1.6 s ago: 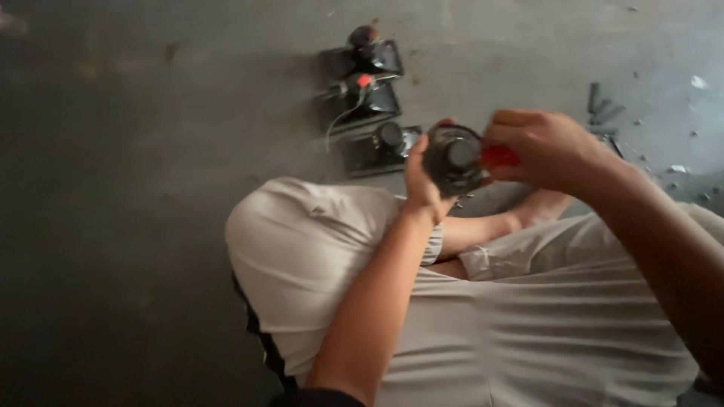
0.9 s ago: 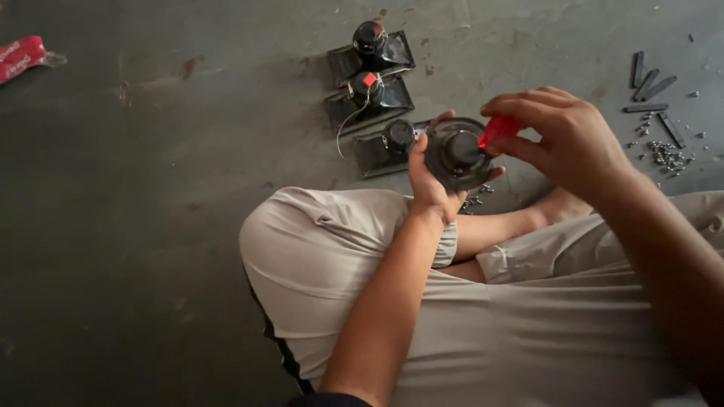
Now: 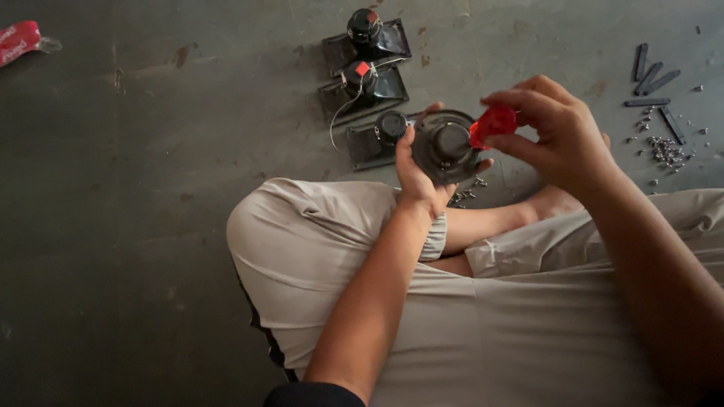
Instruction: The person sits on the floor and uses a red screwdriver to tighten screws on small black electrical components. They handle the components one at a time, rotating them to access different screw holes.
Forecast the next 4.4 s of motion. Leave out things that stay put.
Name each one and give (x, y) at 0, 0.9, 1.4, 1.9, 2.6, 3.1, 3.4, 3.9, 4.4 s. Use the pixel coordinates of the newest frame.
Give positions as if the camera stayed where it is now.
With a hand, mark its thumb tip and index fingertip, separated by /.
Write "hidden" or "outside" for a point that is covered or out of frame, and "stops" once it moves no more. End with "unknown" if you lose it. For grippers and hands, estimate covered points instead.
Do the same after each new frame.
red-handled screwdriver: (492, 127) (492, 117) (492, 118) (489, 113) (486, 121) (495, 111) (495, 109) (495, 104) (498, 117)
left hand: (404, 125)/(440, 105) (406, 122)/(438, 102) (408, 121)/(444, 103) (406, 119)/(444, 102) (408, 118)/(444, 102) (399, 114)/(438, 96) stops
right hand: (491, 143)/(488, 104) (487, 124)/(491, 87) (484, 140)/(482, 93) (489, 128)/(488, 87) (476, 134)/(486, 97) (491, 121)/(500, 86) (489, 118)/(500, 84) (493, 111)/(504, 78) (477, 128)/(503, 85)

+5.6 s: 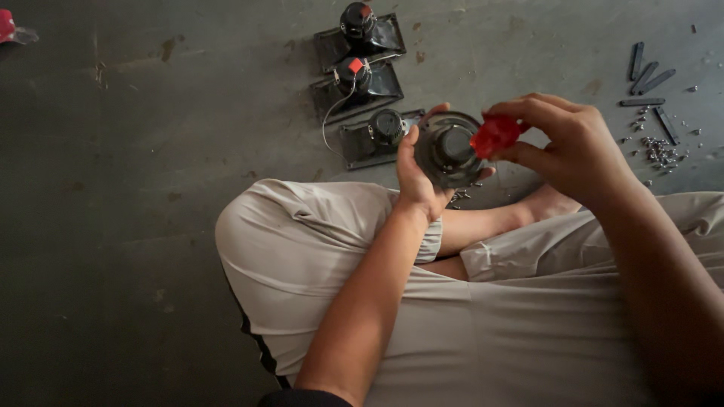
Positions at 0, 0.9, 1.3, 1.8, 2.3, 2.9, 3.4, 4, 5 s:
red-handled screwdriver: (496, 135) (499, 132) (497, 122) (492, 127) (491, 124) (505, 121) (497, 113) (497, 114) (506, 115)
right hand: (498, 153)/(492, 109) (482, 151)/(492, 109) (491, 138)/(498, 93) (494, 139)/(494, 100) (493, 143)/(499, 97) (492, 130)/(505, 97) (485, 131)/(503, 89) (482, 133)/(510, 89) (490, 125)/(515, 87)

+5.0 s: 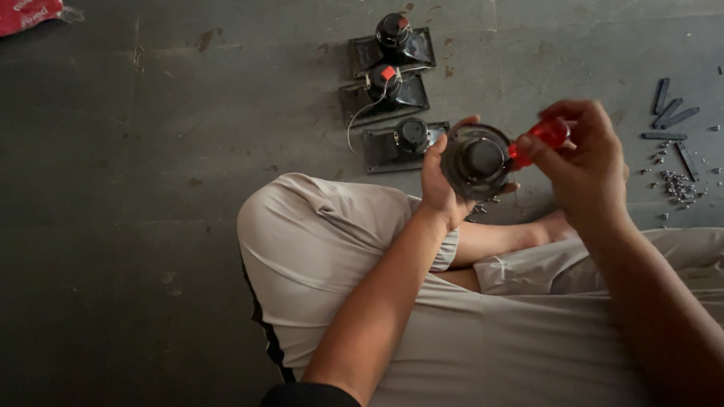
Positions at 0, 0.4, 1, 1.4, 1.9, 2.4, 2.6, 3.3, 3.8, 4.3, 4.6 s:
red-handled screwdriver: (540, 139) (535, 132) (536, 140) (588, 136) (534, 164) stops
right hand: (523, 147)/(551, 114) (511, 164)/(554, 109) (527, 159)/(543, 117) (555, 140)/(558, 124) (509, 169)/(511, 151) (508, 175)/(510, 157) (509, 169)/(512, 152) (506, 170)/(509, 152) (506, 169)/(509, 152) (510, 171)/(512, 156) (507, 169)/(509, 150)

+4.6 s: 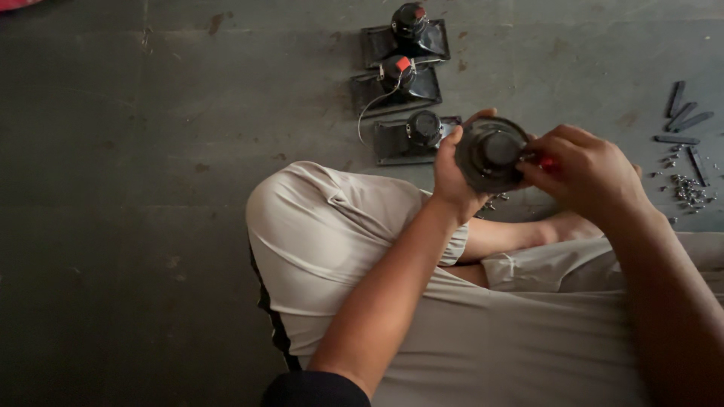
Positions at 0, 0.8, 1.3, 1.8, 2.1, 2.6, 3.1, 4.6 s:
round black speaker component: (493, 154) (473, 142) (482, 141) (483, 136) (478, 137) (486, 139) (478, 135) (463, 134)
red-handled screwdriver: (549, 164) hidden hidden (610, 121) (571, 134) (547, 154) (537, 155) (535, 150)
left hand: (457, 125)/(494, 113) (427, 121)/(465, 101) (449, 129)/(469, 101) (426, 117)/(472, 94) (434, 116)/(473, 95) (438, 114)/(476, 93) (453, 143)/(456, 97) (437, 137)/(453, 94)
right hand: (527, 167)/(529, 148) (496, 196)/(508, 196) (498, 181)/(500, 167) (596, 114)/(629, 96) (565, 146)/(583, 119) (529, 162)/(550, 136) (520, 163)/(540, 141) (517, 153)/(542, 137)

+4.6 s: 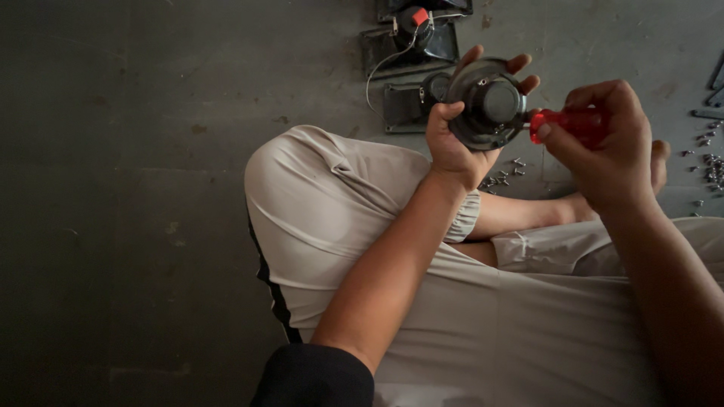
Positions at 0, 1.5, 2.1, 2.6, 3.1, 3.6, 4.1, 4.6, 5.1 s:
round black speaker component: (488, 104) (495, 112) (496, 113) (495, 114) (499, 114) (497, 117) (491, 111) stops
red-handled screwdriver: (566, 124) (539, 130) (552, 129) (552, 129) (544, 133) (533, 147) (534, 132) (517, 144) (528, 133)
left hand: (458, 106)/(479, 57) (466, 106)/(492, 62) (468, 103)/(500, 63) (466, 106)/(499, 63) (468, 105)/(502, 65) (466, 108)/(502, 70) (463, 103)/(492, 64) stops
right hand: (544, 128)/(575, 110) (534, 111)/(564, 113) (542, 126)/(587, 122) (560, 112)/(590, 114) (523, 143)/(556, 105) (529, 165)/(530, 137) (521, 149)/(548, 110) (517, 153)/(521, 134) (514, 131)/(542, 106)

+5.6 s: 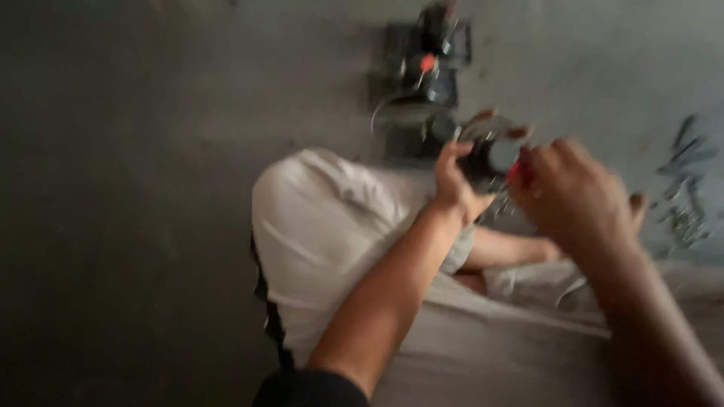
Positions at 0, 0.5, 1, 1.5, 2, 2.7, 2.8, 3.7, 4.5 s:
red-handled screwdriver: (521, 173) (536, 163) (534, 158) (541, 157) (537, 158) (538, 154) (540, 157) (538, 157) (544, 154)
right hand: (518, 177)/(533, 172) (514, 177)/(537, 147) (512, 169)/(545, 135) (519, 164)/(554, 132) (531, 174)/(536, 124) (522, 173)/(537, 125) (524, 165)/(540, 118) (519, 175)/(541, 132) (550, 167)/(555, 134)

